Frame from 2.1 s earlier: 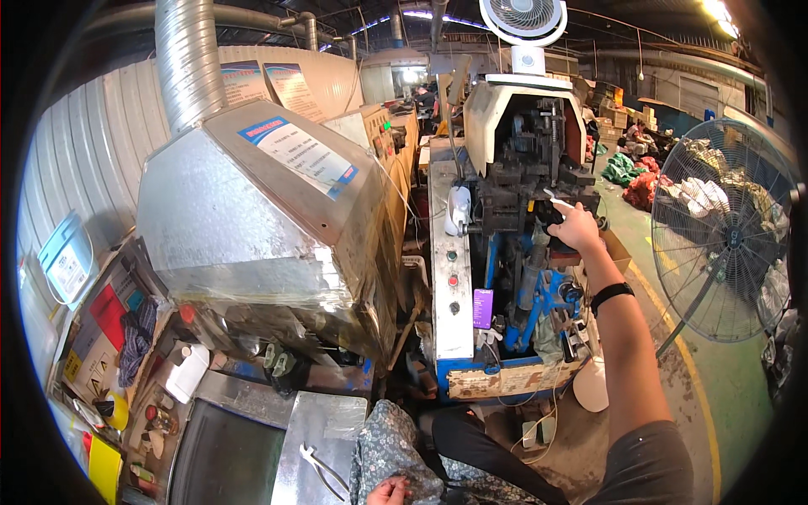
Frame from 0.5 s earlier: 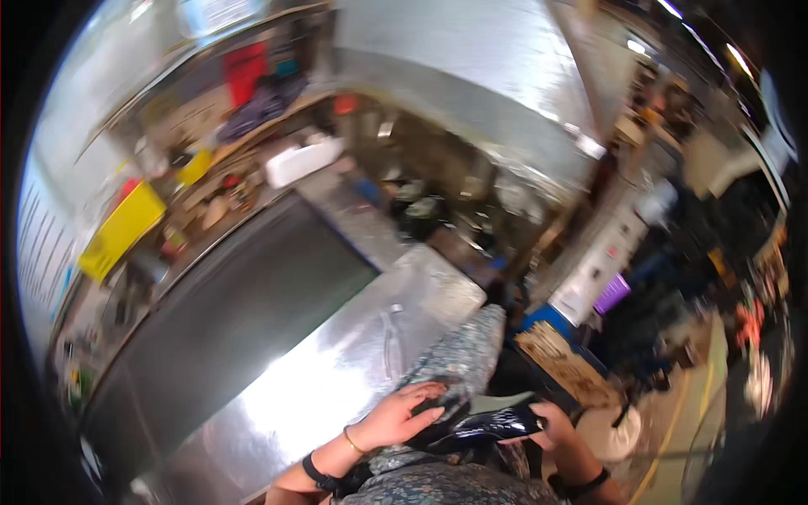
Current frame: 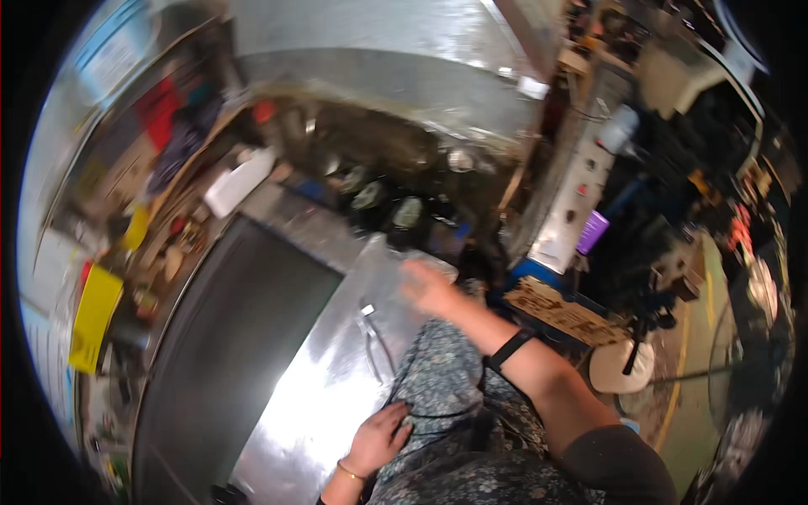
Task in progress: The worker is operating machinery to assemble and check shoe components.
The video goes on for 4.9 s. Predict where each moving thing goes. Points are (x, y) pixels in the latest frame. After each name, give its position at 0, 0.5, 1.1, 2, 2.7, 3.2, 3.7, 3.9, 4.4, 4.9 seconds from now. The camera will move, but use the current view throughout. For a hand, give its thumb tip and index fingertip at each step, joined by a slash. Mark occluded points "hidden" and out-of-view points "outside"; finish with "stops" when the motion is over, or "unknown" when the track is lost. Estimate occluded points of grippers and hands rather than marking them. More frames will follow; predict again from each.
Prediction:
black shoe on a last with white insole: (229, 495) (238, 475) (305, 458) (578, 437) (519, 394) (490, 396) (480, 400) (459, 411) (478, 410) (452, 401)
left hand: (408, 425)/(411, 411) (237, 471)/(209, 464) (313, 463)/(305, 429) (490, 368)/(507, 381) (448, 342)/(447, 320) (448, 357)/(445, 341) (415, 352)/(419, 351) (413, 367)/(394, 364) (414, 322)/(423, 339) (388, 337)/(403, 336)
right hand: (404, 287)/(405, 269) (444, 374)/(435, 367) (417, 408)/(403, 386) (511, 431)/(507, 406) (487, 372)/(482, 356) (455, 374)/(464, 377) (450, 379)/(459, 351) (436, 389)/(456, 357) (469, 314)/(455, 329) (450, 423)/(453, 380)

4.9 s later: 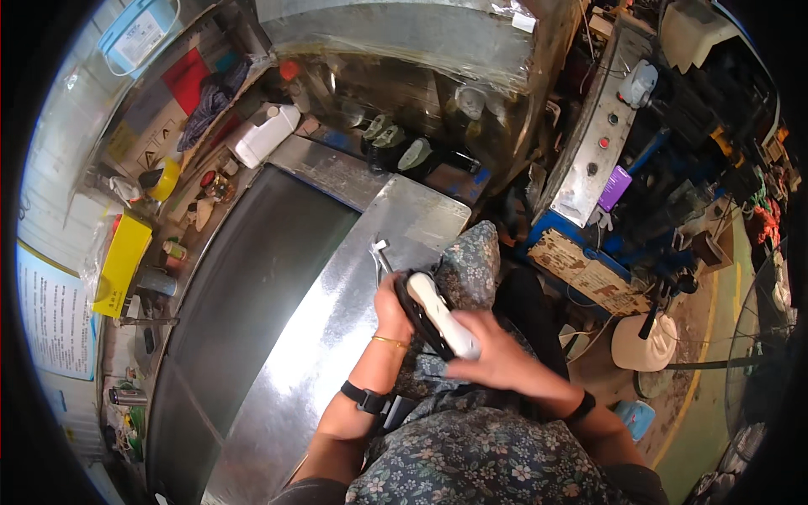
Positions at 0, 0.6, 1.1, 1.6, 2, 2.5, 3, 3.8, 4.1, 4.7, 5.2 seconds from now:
black shoe on a last with white insole: (437, 316) (726, 189) (715, 189) (718, 174) (718, 159) (724, 155) (725, 154) (727, 151) (727, 155) (722, 161) (716, 197)
left hand: (397, 272)/(412, 272) (461, 350)/(466, 334) (466, 342)/(466, 330) (466, 339)/(466, 331) (466, 341)/(465, 333) (467, 341)/(467, 331) (466, 342)/(465, 334) (464, 342)/(464, 334) (467, 342)/(467, 334) stops
right hand: (452, 363)/(457, 315) (711, 217)/(727, 197) (697, 212)/(713, 192) (704, 192)/(717, 176) (706, 170)/(716, 158) (713, 164)/(722, 152) (713, 165)/(723, 152) (717, 153)/(725, 142) (717, 154)/(725, 143) (710, 176)/(723, 161) (690, 239)/(716, 217)

